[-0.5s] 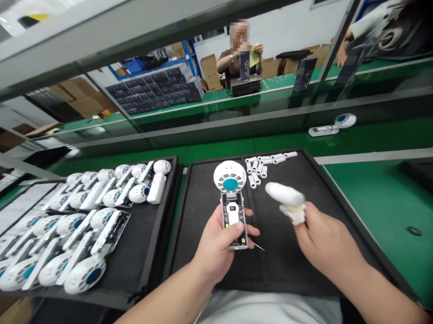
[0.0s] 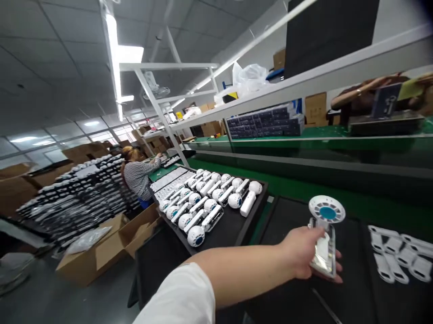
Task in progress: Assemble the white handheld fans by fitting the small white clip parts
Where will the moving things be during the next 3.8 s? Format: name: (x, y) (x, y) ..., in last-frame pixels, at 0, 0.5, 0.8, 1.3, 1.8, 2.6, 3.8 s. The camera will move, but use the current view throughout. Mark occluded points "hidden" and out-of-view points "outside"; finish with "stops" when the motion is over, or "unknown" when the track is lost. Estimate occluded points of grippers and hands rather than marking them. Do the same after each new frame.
white handheld fan: (325, 232) (300, 177) stops
white handheld fan: (250, 198) (250, 198) (250, 198) (260, 187) (284, 199) (397, 287) (367, 259)
small white clip part: hidden hidden hidden (427, 275) outside outside (374, 287)

